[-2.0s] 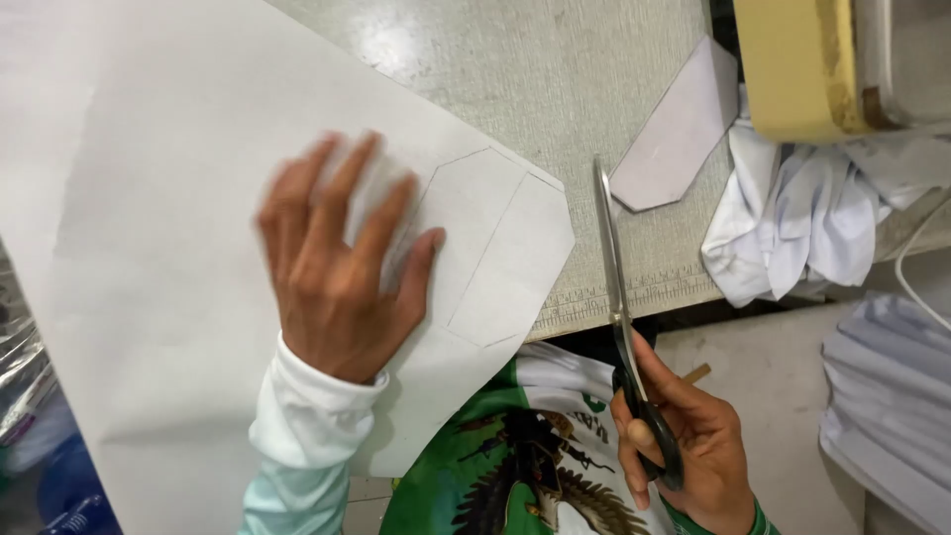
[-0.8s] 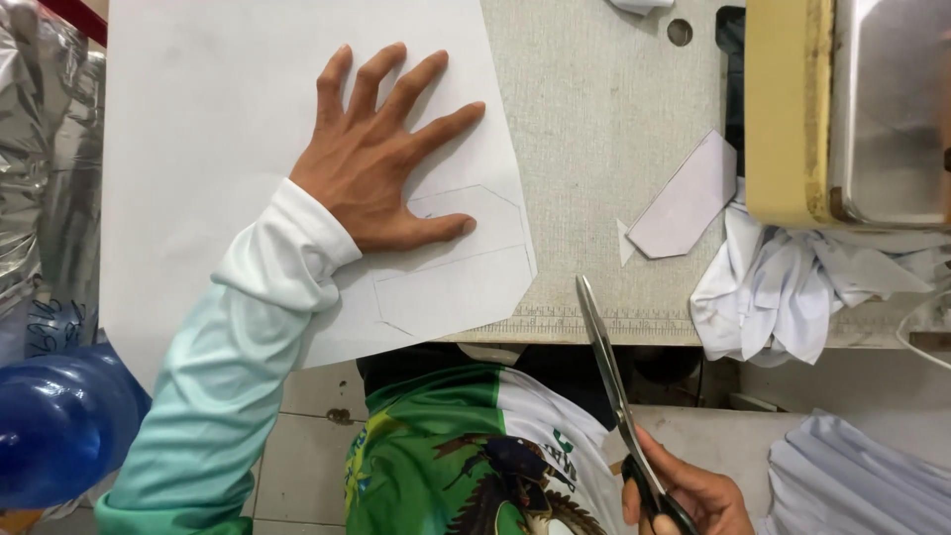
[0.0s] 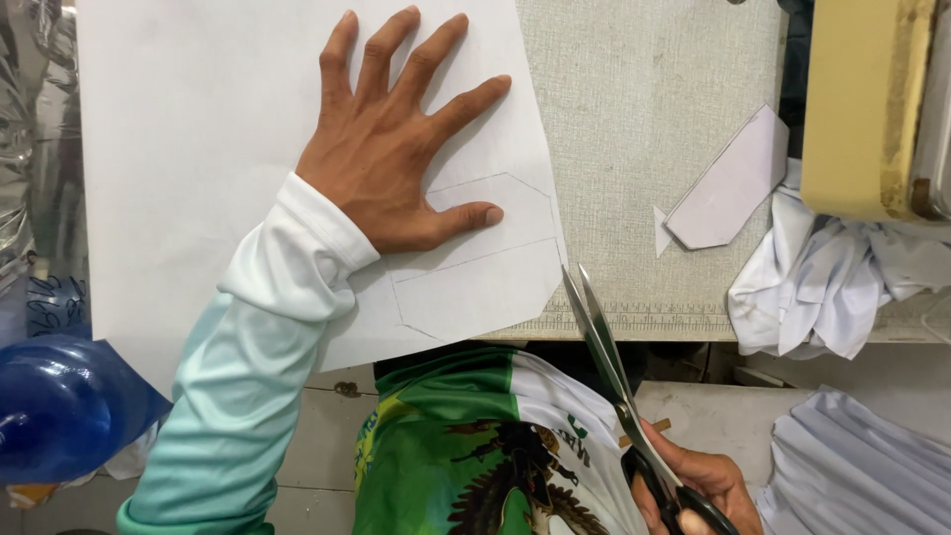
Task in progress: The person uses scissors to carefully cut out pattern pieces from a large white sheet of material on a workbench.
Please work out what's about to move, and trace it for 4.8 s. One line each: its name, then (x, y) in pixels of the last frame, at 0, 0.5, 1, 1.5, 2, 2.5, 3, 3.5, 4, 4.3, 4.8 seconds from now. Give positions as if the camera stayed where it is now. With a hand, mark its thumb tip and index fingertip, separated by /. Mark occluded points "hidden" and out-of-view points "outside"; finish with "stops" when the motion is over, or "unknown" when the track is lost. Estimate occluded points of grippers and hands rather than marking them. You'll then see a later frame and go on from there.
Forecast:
black-handled scissors: (627, 416) (623, 420) (629, 426) (598, 387) (595, 375) (592, 371) (592, 370) (591, 371) (592, 376) stops
large white sheet: (312, 171) (313, 163) (318, 169) (312, 166) (309, 174) (310, 175) (313, 178) (318, 179) (334, 177) (341, 175) (344, 173)
left hand: (502, 222)/(503, 84) (506, 223)/(504, 84) (508, 213)/(508, 82) (509, 209)/(506, 85) (504, 189)/(500, 87) (499, 182)/(499, 86) (481, 175)/(499, 84) (484, 172)/(499, 82) (487, 162)/(501, 80) stops
right hand: (683, 502)/(633, 421) (686, 499)/(629, 424) (708, 492)/(643, 426) (622, 475)/(607, 387) (610, 472)/(605, 382) (604, 469)/(602, 377) (601, 472)/(605, 381) (603, 473)/(603, 382) (604, 481)/(601, 385) (605, 482)/(605, 387) (594, 498)/(605, 393)

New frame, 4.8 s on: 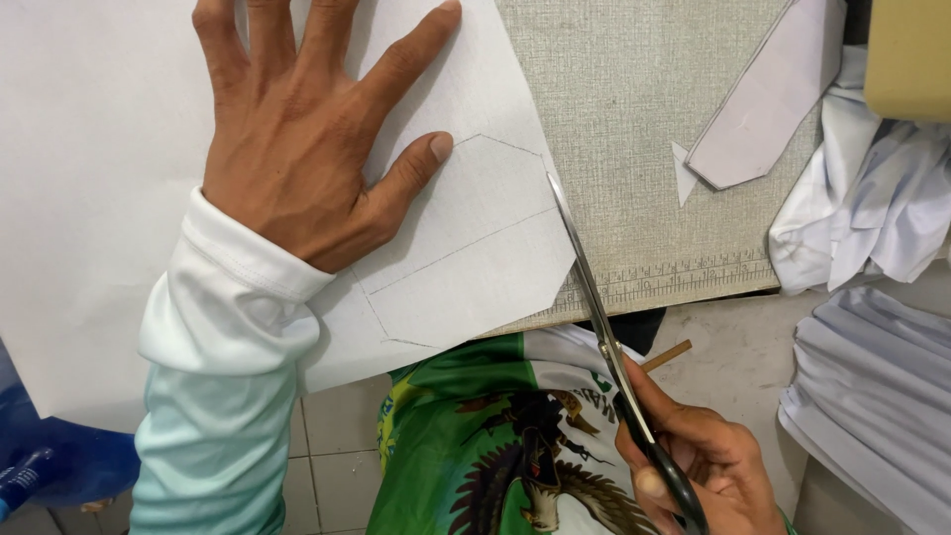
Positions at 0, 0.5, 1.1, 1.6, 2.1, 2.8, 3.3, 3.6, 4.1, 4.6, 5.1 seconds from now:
black-handled scissors: (611, 352) (609, 353) (604, 338) (603, 336) (601, 342) (601, 352) (637, 390) (661, 401) (673, 359) stops
large white sheet: (267, 178) (272, 174) (261, 169) (264, 170) (265, 172) (246, 181) (253, 211) (254, 233) (256, 257) stops
left hand: (451, 131)/(446, 7) (454, 128)/(448, 8) (460, 131)/(448, 6) (461, 135)/(452, 8) (464, 135)/(458, 10) (468, 150)/(462, 23) (492, 223)/(525, 97) (483, 260)/(531, 145) (481, 294)/(520, 158) (487, 334)/(524, 155) (486, 339)/(523, 147)
right hand: (630, 477)/(628, 362) (627, 474)/(625, 363) (634, 460)/(623, 349) (625, 458)/(618, 347) (619, 466)/(618, 353) (621, 461)/(615, 352) (685, 488)/(646, 391) (725, 490)/(672, 392) (763, 449)/(687, 352) (762, 436)/(686, 350) (768, 443)/(687, 355)

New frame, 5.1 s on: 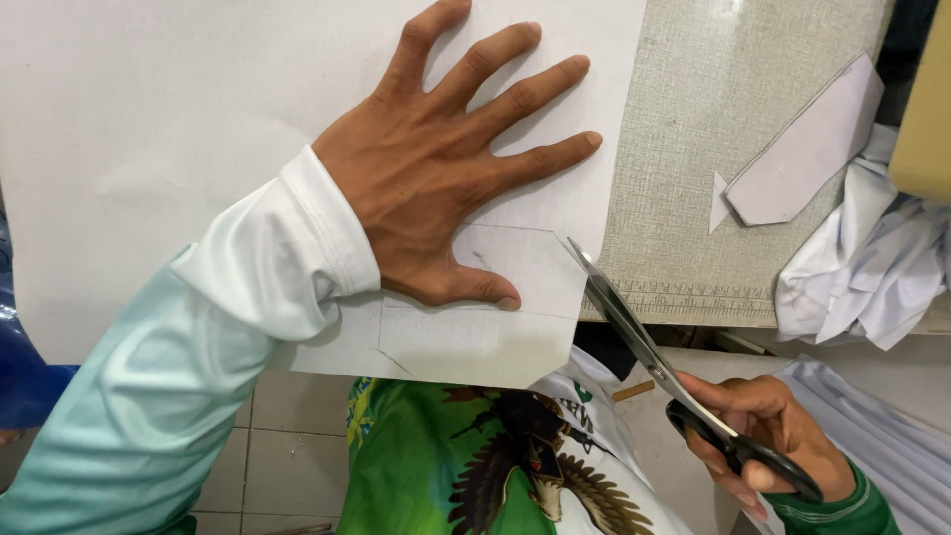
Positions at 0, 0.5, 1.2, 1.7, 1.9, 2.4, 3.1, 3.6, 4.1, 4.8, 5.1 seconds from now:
black-handled scissors: (664, 374) (662, 374) (665, 372) (667, 373) (669, 371) (672, 373) (671, 366) (668, 367) (668, 366) (699, 366) (743, 359)
large white sheet: (315, 178) (320, 179) (323, 177) (329, 176) (327, 177) (330, 175) (320, 178) (324, 172) (322, 176) (327, 140) (376, 87)
left hand: (514, 315)/(596, 136) (515, 316)/(594, 135) (516, 315)/(593, 134) (516, 319)/(595, 132) (517, 318)/(594, 133) (516, 316)/(596, 130) (515, 314)/(595, 130) (513, 312)/(596, 132) (514, 314)/(592, 134) (537, 149)/(604, 85) (603, 63)/outside
right hand: (751, 468)/(683, 377) (755, 472)/(682, 379) (734, 468)/(678, 369) (727, 479)/(679, 375) (727, 481)/(684, 374) (725, 481)/(687, 375) (731, 476)/(681, 369) (725, 477)/(685, 371) (722, 476)/(693, 371) (734, 465)/(712, 360) (756, 485)/(762, 368)

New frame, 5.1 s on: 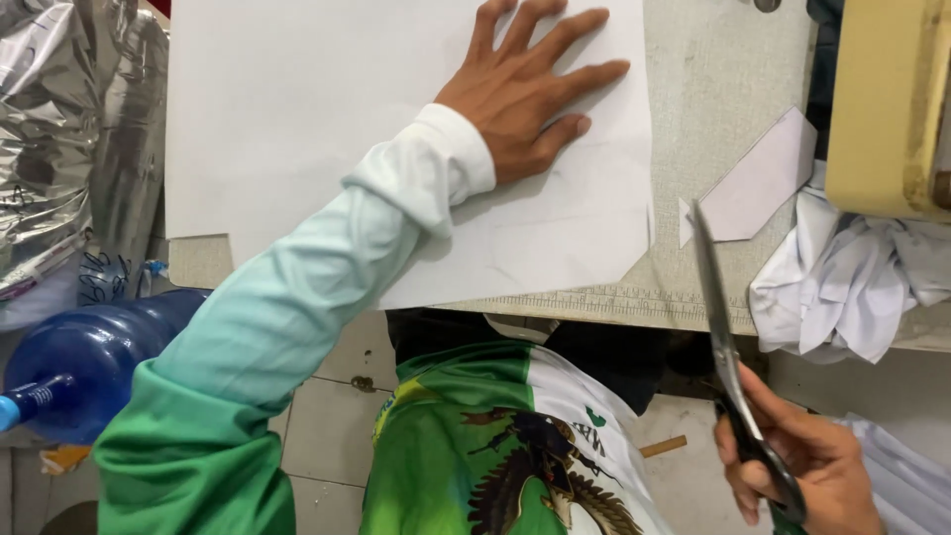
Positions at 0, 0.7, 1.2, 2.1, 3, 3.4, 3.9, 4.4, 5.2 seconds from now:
black-handled scissors: (725, 361) (658, 345) (643, 411) (678, 369) (647, 347) stops
large white sheet: (416, 141) (428, 132) (403, 163) (403, 172) (403, 180) stops
left hand: (582, 120)/(619, 68) (534, 203)/(511, 98) (474, 260)/(479, 138) stops
right hand: (743, 475)/(745, 371) (681, 431)/(669, 343) (698, 501)/(659, 414) (756, 445)/(684, 373) (711, 397)/(649, 342) (702, 404)/(641, 339) (706, 408)/(645, 351) (704, 408)/(641, 347) (705, 411)/(650, 345)

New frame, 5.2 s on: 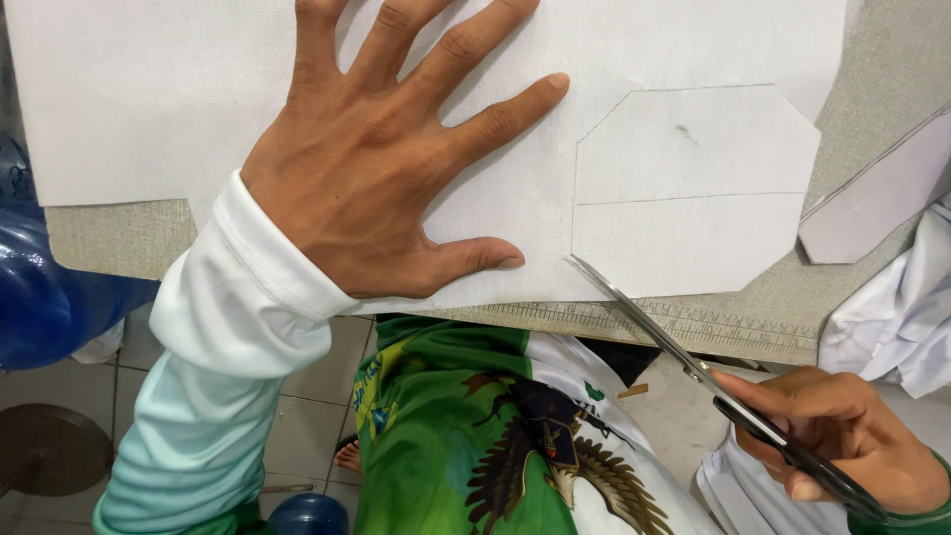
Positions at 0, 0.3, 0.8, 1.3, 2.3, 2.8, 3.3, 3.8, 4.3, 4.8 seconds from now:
black-handled scissors: (700, 373) (702, 372) (705, 374) (705, 373) (710, 372) (700, 391) (643, 451) (650, 437) (639, 432) (642, 440)
large white sheet: (428, 141) (424, 144) (421, 145) (419, 146) (416, 147) (417, 149) (414, 143) (402, 142) (407, 132) (411, 139)
left hand: (523, 266)/(550, 80) (519, 266)/(551, 81) (512, 263)/(553, 73) (509, 266)/(553, 72) (509, 270)/(555, 75) (532, 266)/(555, 81) (584, 305)/(598, 136) (577, 302)/(597, 141) (647, 404)/(545, 329) (629, 322)/(586, 331)
right hand: (773, 473)/(707, 373) (781, 475)/(717, 377) (783, 481)/(721, 378) (783, 481)/(721, 379) (786, 483)/(726, 374) (762, 515)/(723, 404) outside/(653, 454) outside/(663, 439) outside/(651, 439) outside/(651, 435)

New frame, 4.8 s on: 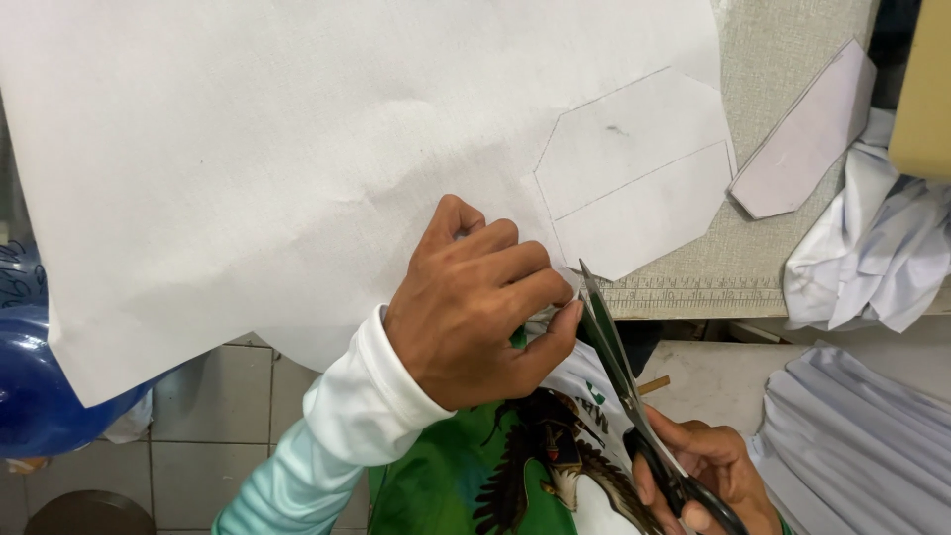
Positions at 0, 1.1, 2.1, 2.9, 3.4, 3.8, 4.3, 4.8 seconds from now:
black-handled scissors: (635, 412) (614, 392) (619, 399) (611, 388) stops
large white sheet: (357, 166) (361, 163) (371, 166) (378, 165) stops
left hand: (579, 293)/(543, 309) (553, 295)/(515, 316) (554, 293)/(516, 316) (557, 294)/(520, 314) (559, 291)/(522, 311) stops
right hand: (689, 500)/(644, 407) (656, 486)/(626, 391) (702, 485)/(642, 401) (665, 481)/(629, 392) (660, 492)/(628, 396) (651, 494)/(630, 393) stops

